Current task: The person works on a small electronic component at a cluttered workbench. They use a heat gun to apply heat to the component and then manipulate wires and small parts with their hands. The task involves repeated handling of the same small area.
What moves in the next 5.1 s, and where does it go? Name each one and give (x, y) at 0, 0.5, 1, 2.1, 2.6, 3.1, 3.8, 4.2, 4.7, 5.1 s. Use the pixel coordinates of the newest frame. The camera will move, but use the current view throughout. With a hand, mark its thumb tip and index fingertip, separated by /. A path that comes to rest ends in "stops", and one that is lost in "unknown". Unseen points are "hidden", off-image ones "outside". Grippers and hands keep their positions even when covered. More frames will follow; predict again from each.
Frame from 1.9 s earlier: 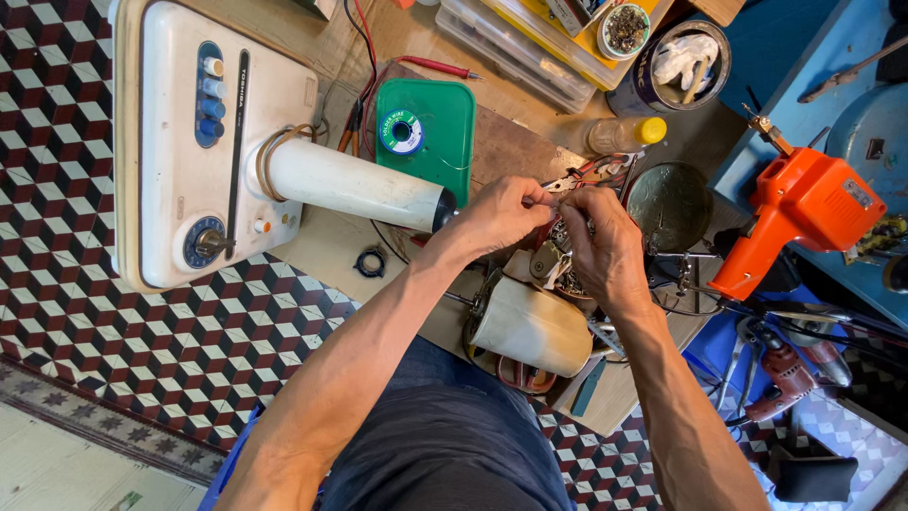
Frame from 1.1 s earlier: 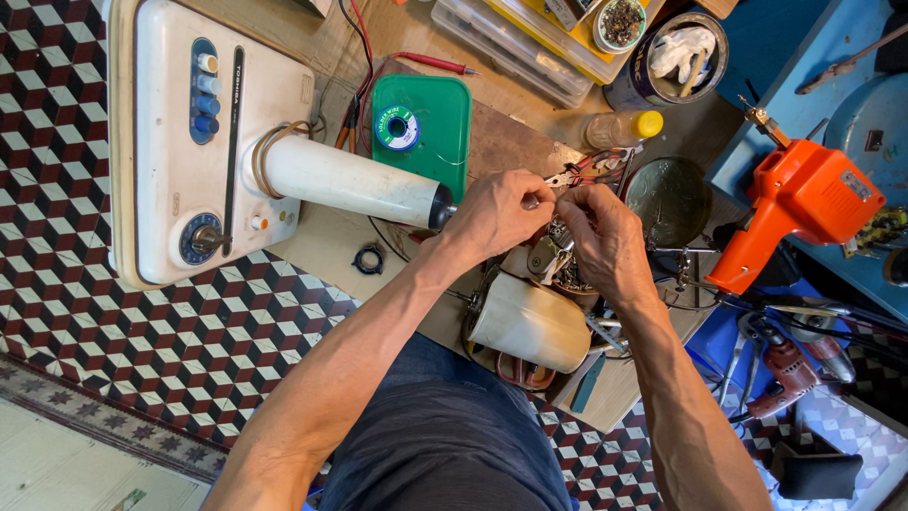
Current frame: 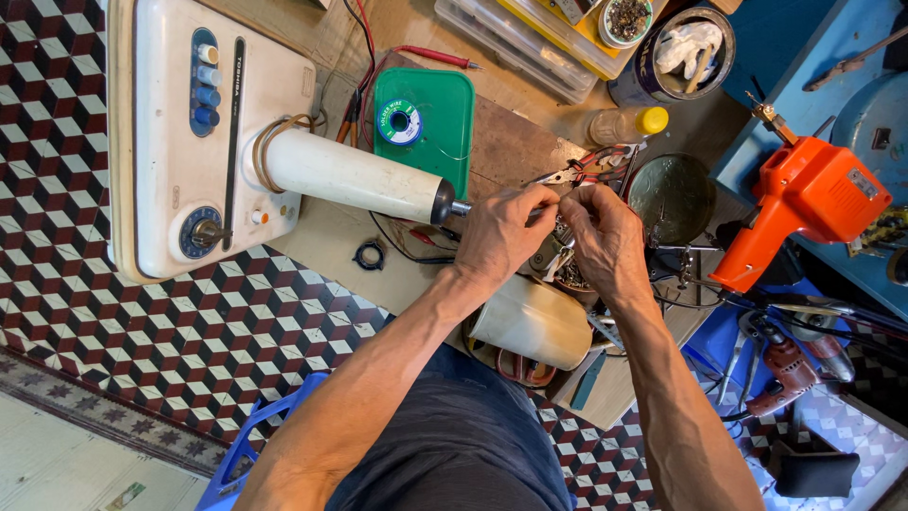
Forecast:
right hand: (568, 205)/(570, 204) (571, 211)/(578, 206) (571, 215)/(571, 205) (570, 221)/(567, 206) (571, 210)/(561, 203) (567, 211)/(560, 204) (561, 222)/(568, 211) (562, 219)/(568, 205) (565, 232)/(567, 218) (578, 208)/(562, 207)

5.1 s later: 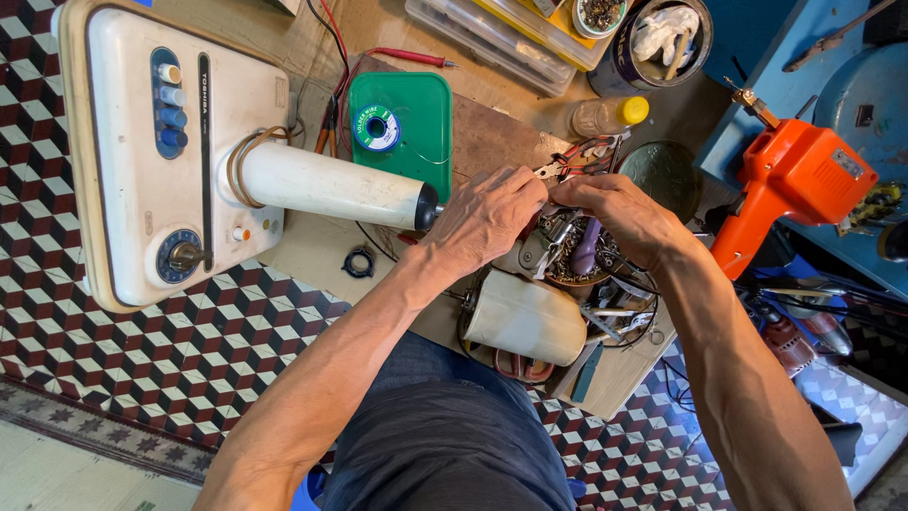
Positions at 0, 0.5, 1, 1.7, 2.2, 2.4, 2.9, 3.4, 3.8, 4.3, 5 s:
orange soldering gun: (796, 179) (796, 179) (796, 179) (796, 179) (796, 179) (796, 179) (796, 179) (796, 179) (796, 179) (796, 179) (783, 226)
sleeved fan wire bundle: (549, 199) (545, 200) (545, 196) (545, 195) (543, 195) (539, 197) (546, 192) (533, 196) (522, 197) (545, 187) (545, 190)
left hand: (537, 207)/(535, 200) (538, 203)/(534, 198) (534, 203)/(534, 197) (538, 199)/(536, 190) (532, 199)/(531, 192) (533, 200)/(534, 192) (537, 190)/(532, 190) (527, 185)/(527, 192) (526, 178)/(531, 189) (541, 195)/(529, 191) (542, 208)/(530, 199)
right hand: (563, 198)/(548, 197) (549, 209)/(553, 209) (548, 213)/(551, 201) (555, 210)/(549, 198) (545, 207)/(552, 198) (542, 210)/(553, 202) (563, 207)/(593, 147) (586, 224)/(619, 184) (588, 232)/(617, 195) (771, 283)/(800, 269) (727, 225)/(693, 236)

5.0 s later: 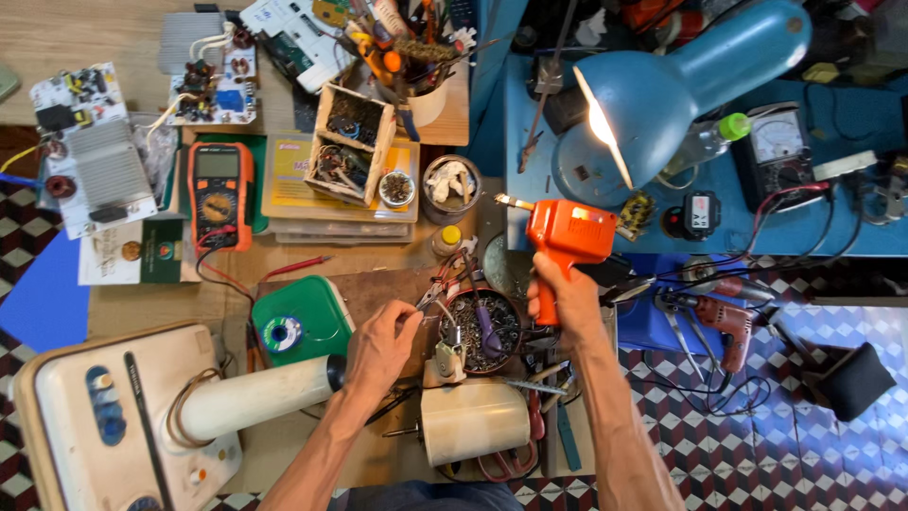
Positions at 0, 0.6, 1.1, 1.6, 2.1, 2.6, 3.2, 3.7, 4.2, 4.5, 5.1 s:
orange soldering gun: (567, 241) (621, 302) (463, 186) (451, 191) (446, 188) (471, 204) (501, 392) (498, 387) (494, 371) (492, 366) (488, 365)
spool of solder wire: (282, 332) (282, 332) (282, 332) (282, 332) (278, 330) (289, 330) (304, 329) (318, 326) (310, 324) stops
sleeved fan wire bundle: (427, 299) (402, 330) stops
left hand: (419, 318)/(409, 316) (387, 265)/(386, 269) (342, 278)/(335, 269) (261, 276)/(258, 264) (271, 332)/(264, 308) (318, 333)/(317, 330) (348, 328)/(352, 321) (378, 321)/(379, 320) (383, 312)/(383, 315) stops
right hand: (541, 259)/(535, 274) (562, 316)/(569, 313) (437, 216)/(446, 237) (427, 223)/(441, 242) (419, 218)/(432, 223) (436, 240)/(444, 232) (461, 403)/(468, 393) (458, 396)/(461, 389) (452, 387)/(455, 390) (449, 383)/(449, 389) (445, 381)/(447, 386)

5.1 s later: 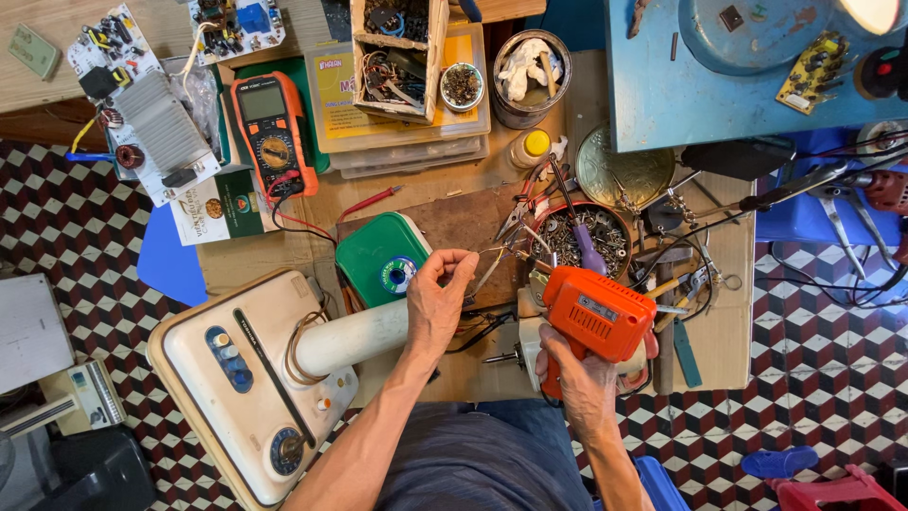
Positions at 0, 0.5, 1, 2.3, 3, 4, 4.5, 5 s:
left hand: (474, 260)/(473, 261) (474, 261)/(472, 263) (471, 260)/(471, 262) (473, 259)/(473, 260) (470, 257)/(470, 259) (447, 254)/(445, 261) (455, 248)/(438, 254) (494, 269)/(483, 256)

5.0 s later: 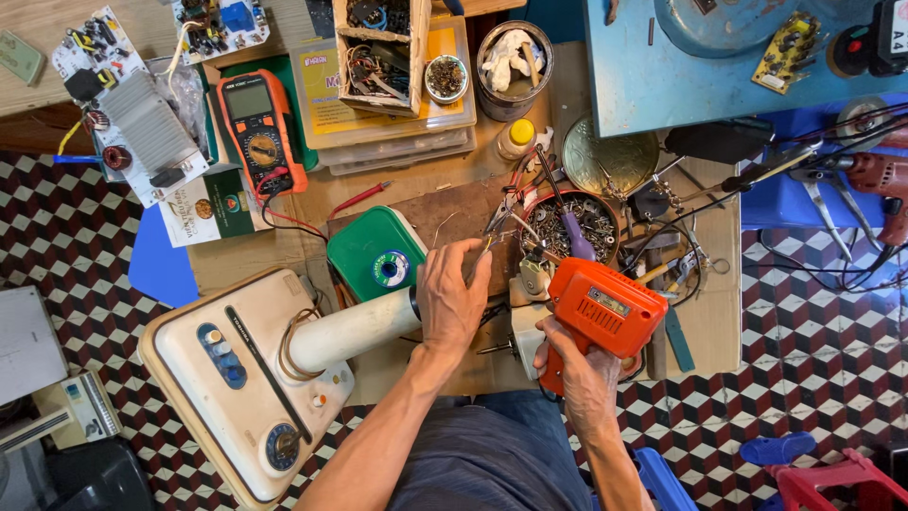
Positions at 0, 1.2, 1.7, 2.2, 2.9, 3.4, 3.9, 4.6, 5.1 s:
orange soldering gun: (600, 311) (590, 312) (584, 311) (585, 309) (581, 307) (580, 307) (581, 306) (592, 328) (582, 312)
right hand: (549, 323)/(547, 320) (541, 324)/(542, 323) (535, 328)/(536, 325) (537, 325)/(539, 319) (537, 321)/(536, 315) (536, 321)/(536, 311) (536, 321)/(536, 313) (539, 337)/(535, 336) (530, 325)/(533, 324)

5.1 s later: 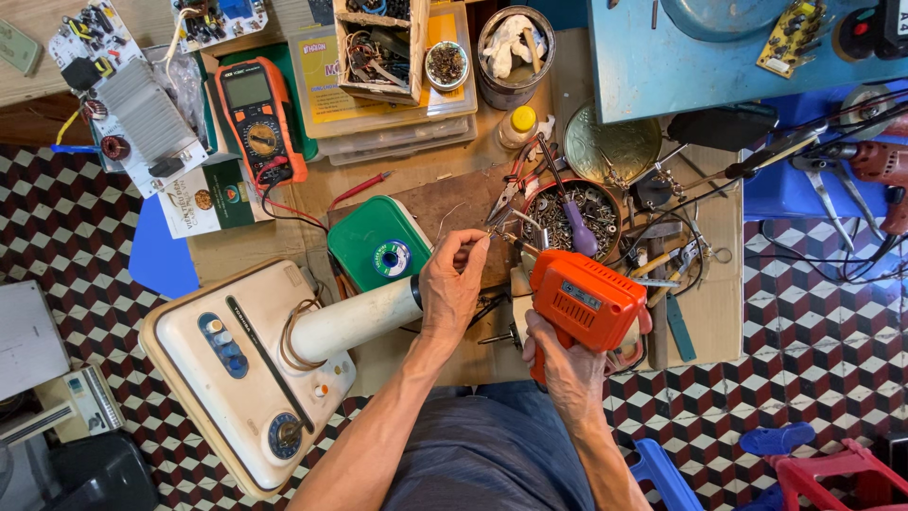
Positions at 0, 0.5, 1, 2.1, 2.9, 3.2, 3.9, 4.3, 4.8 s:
orange soldering gun: (583, 302) (582, 303) (589, 306) (582, 305) (583, 307) (583, 307) (700, 152) (682, 79) (677, 78)
left hand: (485, 242)/(483, 239) (485, 242)/(483, 240) (485, 243)/(483, 240) (485, 243)/(483, 240) (486, 242)/(484, 239) (487, 243)/(484, 241) (495, 247)/(481, 231) (484, 252)/(486, 243) (489, 253)/(495, 255)
right hand: (531, 315)/(534, 315) (532, 316)/(535, 315) (536, 315)/(537, 312) (530, 317)/(533, 319) (532, 317)/(536, 314) (532, 319)/(535, 317) (661, 182)/(647, 193) (641, 122)/(644, 145) (517, 211)/(510, 226)

